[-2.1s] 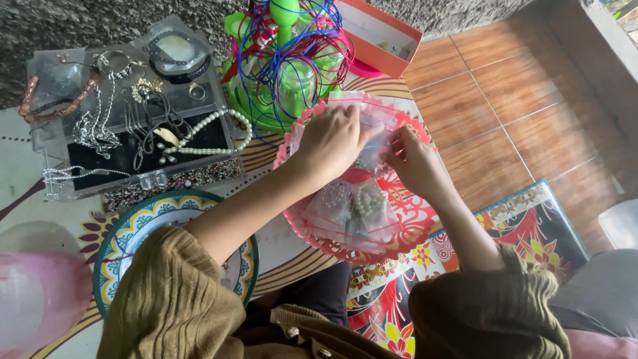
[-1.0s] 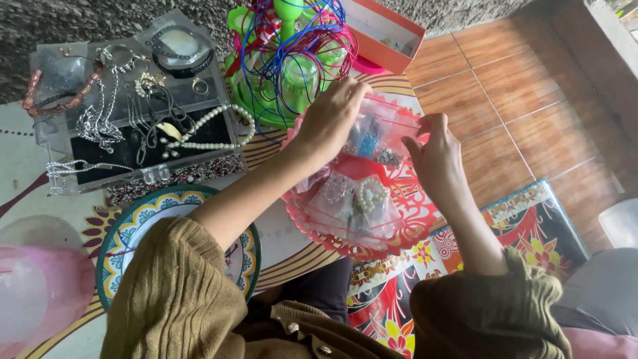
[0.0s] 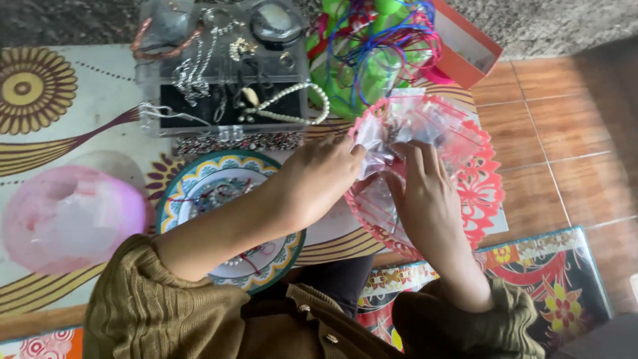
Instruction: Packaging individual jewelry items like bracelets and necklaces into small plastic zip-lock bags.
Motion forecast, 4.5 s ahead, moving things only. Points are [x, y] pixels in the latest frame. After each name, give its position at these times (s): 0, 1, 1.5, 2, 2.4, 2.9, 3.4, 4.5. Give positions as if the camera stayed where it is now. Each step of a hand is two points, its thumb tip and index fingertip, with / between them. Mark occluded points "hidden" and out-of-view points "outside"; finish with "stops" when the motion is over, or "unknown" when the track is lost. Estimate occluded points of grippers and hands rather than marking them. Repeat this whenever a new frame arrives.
small clear zip bag with red seal: hidden outside outside outside [166, 189] [195, 179] [179, 166] [186, 176]
left hand: [347, 149]/[347, 162] outside outside outside [161, 213]/[136, 172] [221, 202]/[188, 152] [203, 188]/[183, 175] [186, 181]/[177, 188]
right hand: [383, 173]/[396, 144] [4, 240]/outside outside outside [174, 207]/[170, 159] [211, 184]/[211, 174] [205, 186]/[207, 183] [214, 177]/[215, 174]

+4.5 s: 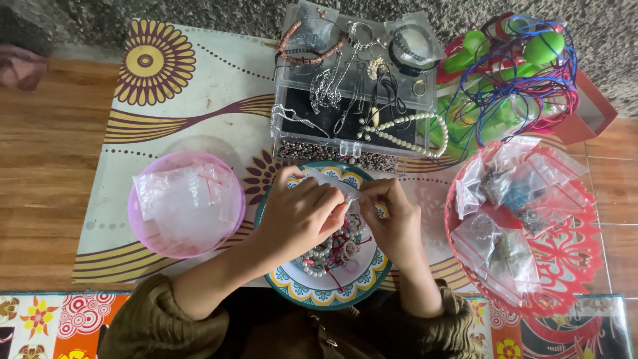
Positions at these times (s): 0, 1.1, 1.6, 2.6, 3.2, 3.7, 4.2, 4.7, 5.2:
small clear zip bag with red seal: [341, 191] [335, 184] [326, 179] [348, 228] [332, 204] [322, 179] [332, 186] [334, 182] [338, 183]
white pearl bead bracelet: hidden [348, 228] [345, 216] [368, 229] [328, 216] [322, 191] hidden hidden hidden
left hand: [348, 199]/[338, 204] [357, 207]/[344, 149] [343, 192]/[335, 151] [354, 259]/[370, 203] [314, 192]/[359, 177] [334, 182]/[337, 154] [350, 186]/[348, 183] [342, 178]/[339, 177] [347, 183]/[344, 175]
right hand: [362, 196]/[365, 194] [330, 231]/[340, 217] [357, 223]/[353, 212] [390, 238]/[385, 228] [395, 198]/[398, 180] [342, 193]/[341, 196] [361, 181]/[358, 178] stops

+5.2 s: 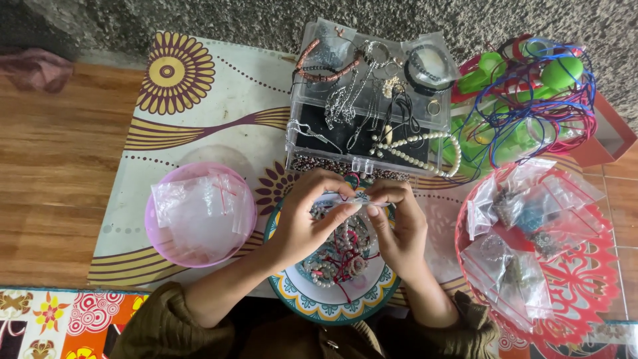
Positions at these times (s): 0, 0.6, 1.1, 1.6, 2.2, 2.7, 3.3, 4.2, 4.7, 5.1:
small clear zip bag with red seal: [346, 202] [349, 202] [351, 206] [355, 209] [360, 213] [378, 194] [390, 203] [570, 223] [545, 218] [549, 219]
white pearl bead bracelet: hidden hidden hidden hidden hidden [360, 199] [374, 204] [545, 231] [517, 228] [523, 230]
left hand: [356, 203]/[353, 195] [353, 201]/[347, 201] [356, 204]/[352, 203] [355, 206]/[353, 202] [349, 212]/[350, 214] [364, 213]/[356, 188] [374, 239]/[370, 235] [560, 249]/[565, 241] [539, 227]/[548, 211] [543, 221]/[560, 212]
right hand: [371, 203]/[369, 202] [360, 208]/[365, 207] [366, 211]/[366, 212] [367, 215]/[367, 215] [356, 218]/[359, 202] [359, 203]/[363, 200] [382, 232]/[390, 231] [593, 267]/[601, 265] [597, 255]/[619, 251] [593, 265]/[613, 252]

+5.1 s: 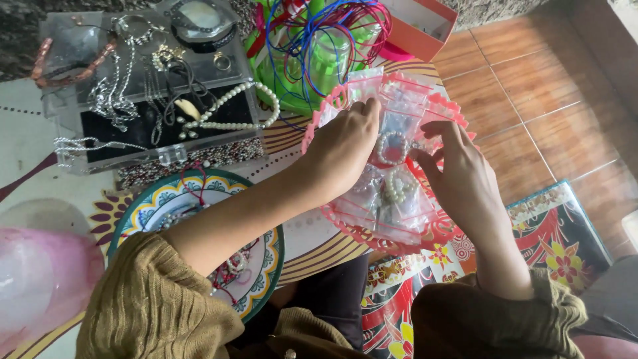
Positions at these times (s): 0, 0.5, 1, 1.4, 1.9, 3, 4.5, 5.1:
small clear zip bag with red seal: [398, 127] [382, 126] stops
small clear zip bag with red seal: hidden hidden outside outside outside [140, 220] [173, 255] [152, 270]
left hand: [360, 132]/[367, 115] [188, 256]/[199, 228] outside outside outside [169, 254]/[134, 252] [180, 265]/[150, 225] [169, 284]/[168, 257]
right hand: [414, 152]/[429, 132] [263, 245]/[260, 215] outside [23, 298]/outside outside [182, 245]/[182, 239] [194, 253]/[183, 240] [163, 290]/[169, 268]

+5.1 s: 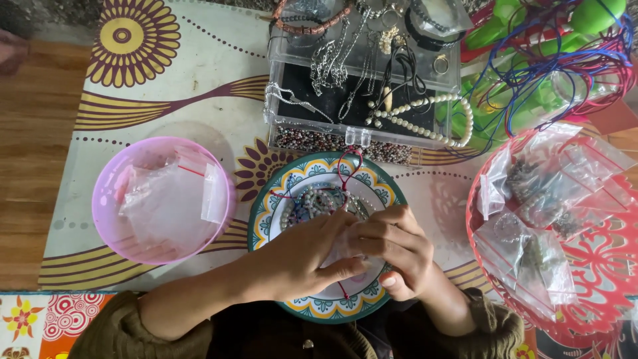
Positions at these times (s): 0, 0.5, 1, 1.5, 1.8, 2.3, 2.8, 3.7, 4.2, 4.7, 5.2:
small clear zip bag with red seal: [344, 246] [348, 259] [350, 264] [322, 257] [330, 239] [310, 208] [330, 246] [315, 242] [339, 248] [346, 240] [331, 233]
white bead bracelet with red cord: hidden hidden hidden hidden [354, 255] [351, 208] [364, 195] [361, 200] [343, 199] [361, 192] [391, 184]
left hand: [359, 268]/[351, 236] [357, 277]/[355, 264] [353, 280]/[349, 264] [342, 255]/[345, 250] [341, 252]/[351, 215] [320, 240]/[323, 182] [331, 253]/[360, 211] [321, 233]/[349, 227] [348, 265]/[352, 228] [352, 267]/[364, 224] [338, 247]/[359, 215]
right hand: [379, 278]/[352, 249] [372, 278]/[359, 266] [372, 278]/[363, 274] [387, 241]/[363, 234] [357, 274]/[346, 224] [360, 222]/[343, 200] [384, 183]/[376, 181] [357, 202]/[365, 198] [360, 191]/[352, 180] [370, 196]/[355, 182] [407, 180]/[397, 170]

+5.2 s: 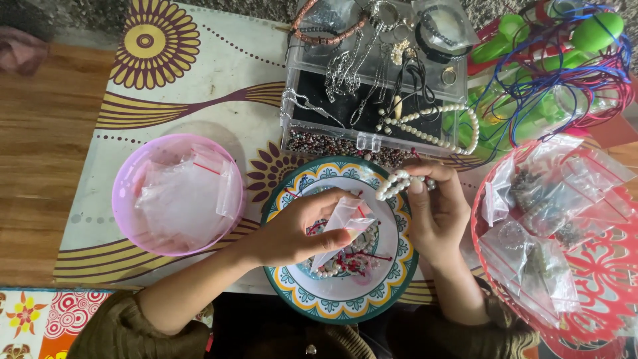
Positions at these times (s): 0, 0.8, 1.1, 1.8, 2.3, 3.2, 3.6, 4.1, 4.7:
small clear zip bag with red seal: [342, 228] [343, 233] [332, 236] [338, 234] [330, 227] [331, 226] [333, 228] [335, 244] [327, 241]
white bead bracelet with red cord: [399, 184] [365, 213] [347, 224] [356, 220] [330, 232] [324, 238] [325, 238] [326, 255] [320, 254]
left hand: [349, 240]/[368, 213] [343, 217]/[375, 223] [337, 205]/[371, 220] [341, 218]/[370, 222] [336, 206]/[367, 212] [330, 206]/[363, 201] [330, 213]/[363, 209] [339, 227]/[346, 253] [326, 217]/[343, 244]
right hand: [414, 181]/[405, 172] [383, 202]/[379, 199] [374, 204]/[361, 206] [381, 202]/[354, 184] [367, 217]/[364, 205] [343, 223]/[358, 206] [334, 231]/[351, 207] [333, 253]/[344, 247] [331, 242]/[344, 238]

